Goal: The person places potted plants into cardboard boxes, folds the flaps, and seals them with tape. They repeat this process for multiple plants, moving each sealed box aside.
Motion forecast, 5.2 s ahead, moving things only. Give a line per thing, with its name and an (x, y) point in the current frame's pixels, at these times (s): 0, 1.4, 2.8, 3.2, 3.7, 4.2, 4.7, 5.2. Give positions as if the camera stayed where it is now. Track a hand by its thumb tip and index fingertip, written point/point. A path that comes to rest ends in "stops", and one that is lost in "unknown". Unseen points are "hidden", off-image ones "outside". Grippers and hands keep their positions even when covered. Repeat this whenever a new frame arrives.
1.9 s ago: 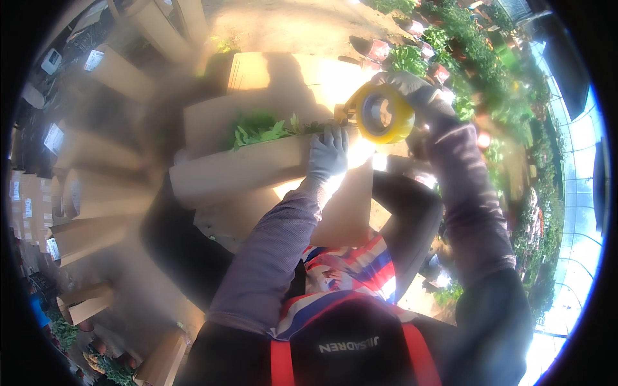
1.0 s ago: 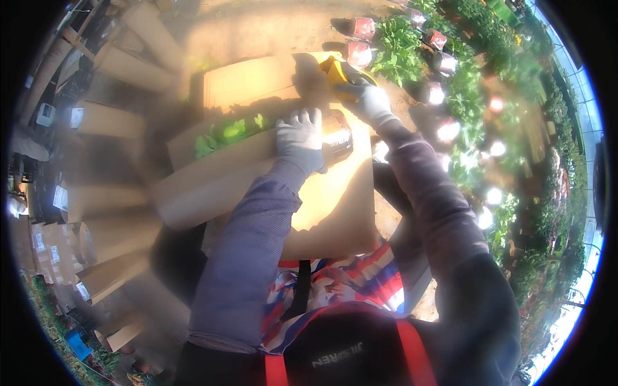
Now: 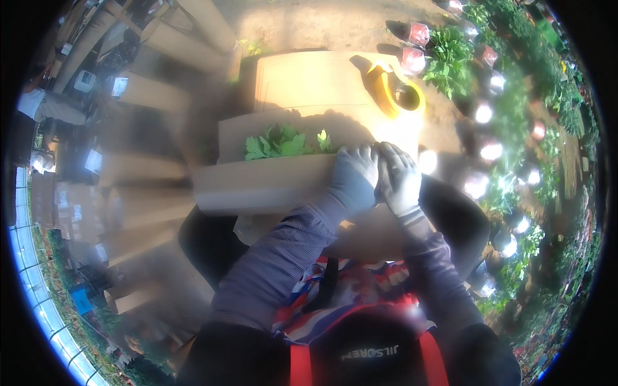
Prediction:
cardboard sleeve with potted plant: (295, 174) (284, 169) (283, 173) (282, 176) (296, 184) (295, 187) (297, 183) (296, 181)
left hand: (373, 180)/(371, 160) (355, 148)/(353, 136) (361, 138)/(359, 137) (366, 180)/(358, 143) (364, 190)/(362, 149) (353, 182)/(356, 160) (356, 183)/(358, 160) (357, 182)/(356, 155)
right hand: (393, 166)/(389, 149) (372, 132)/(370, 130) (378, 134)/(379, 137) (375, 126)/(380, 129) (431, 129)/(427, 124) (370, 163)/(369, 153) (370, 161)/(369, 153) (367, 156)/(367, 151)

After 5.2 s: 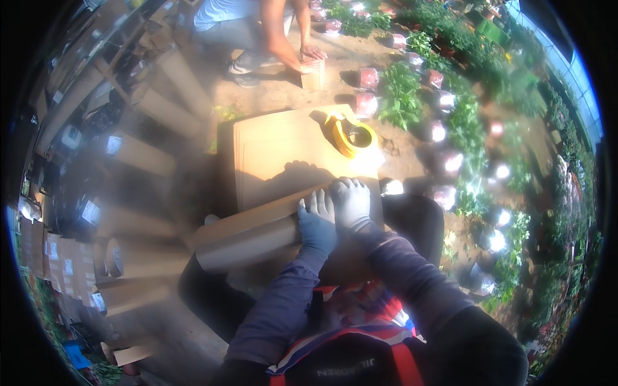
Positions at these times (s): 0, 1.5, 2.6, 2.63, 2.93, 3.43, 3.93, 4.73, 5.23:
cardboard sleeve with potted plant: (278, 224) (274, 224) (271, 214) (272, 213) (271, 213) (271, 213) (272, 214) stops
left hand: (331, 217)/(326, 194) (328, 212)/(325, 184) (333, 217)/(318, 181) (333, 216)/(318, 181) (330, 216)/(317, 181) (329, 216)/(316, 182) (329, 217)/(316, 183) (335, 216)/(318, 176) (324, 208)/(315, 178)
right hand: (335, 192)/(334, 189) (339, 183)/(340, 176) (330, 181)/(334, 182) (330, 181)/(333, 182) (331, 182)/(333, 182) (328, 180)/(333, 179) stops

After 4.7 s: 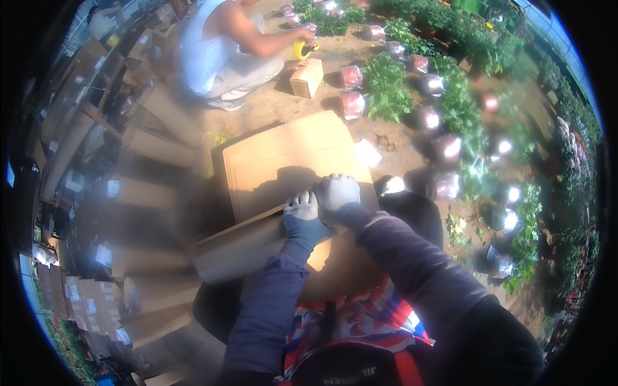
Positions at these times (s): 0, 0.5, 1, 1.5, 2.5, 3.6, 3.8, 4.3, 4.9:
yellow tape dispenser: (303, 48) (303, 48) (303, 48) (303, 48) (303, 48) (303, 48) (303, 48) (303, 48) (258, 148)
cardboard sleeve with potted plant: (272, 236) (272, 240) (272, 238) (273, 238) (273, 237) (273, 238) (273, 239) (279, 244) (279, 249)
left hand: (334, 227)/(310, 190) (322, 221)/(308, 192) (326, 225)/(306, 192) (331, 235)/(306, 192) (333, 232)/(308, 195) (335, 233)/(309, 196) (334, 232)/(309, 195) (340, 232)/(327, 207) (338, 233)/(333, 213)
right hand: (322, 193)/(326, 192) (318, 191)/(327, 191) (322, 203)/(326, 192) (323, 194)/(326, 188) (324, 195)/(327, 189) (320, 193)/(328, 190) (325, 194)/(327, 189) (324, 160)/(329, 163) (280, 138)/(273, 139)

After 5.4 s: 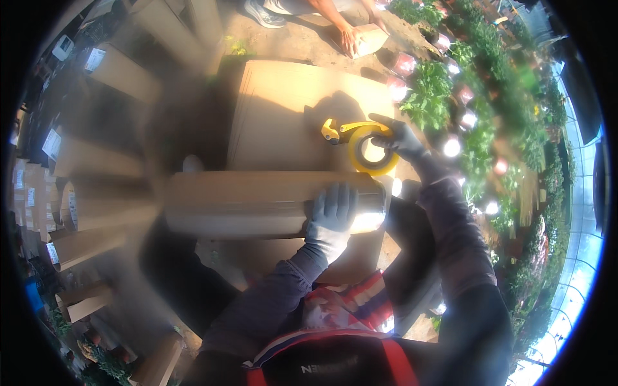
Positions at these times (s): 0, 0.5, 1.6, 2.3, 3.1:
yellow tape dispenser: (369, 147) (404, 187) (468, 214) (436, 228) (476, 261)
cardboard sleeve with potted plant: (276, 204) (280, 202) (279, 127) (294, 213) (288, 145)
left hand: (347, 217)/(350, 190) (344, 210)/(348, 182) (337, 138)/(342, 107) (341, 199)/(354, 177) (358, 133)/(359, 122)
right hand: (372, 140)/(366, 115) (398, 123)/(396, 125) (390, 189)/(402, 167) (408, 251)/(422, 231) (409, 227)/(415, 207)

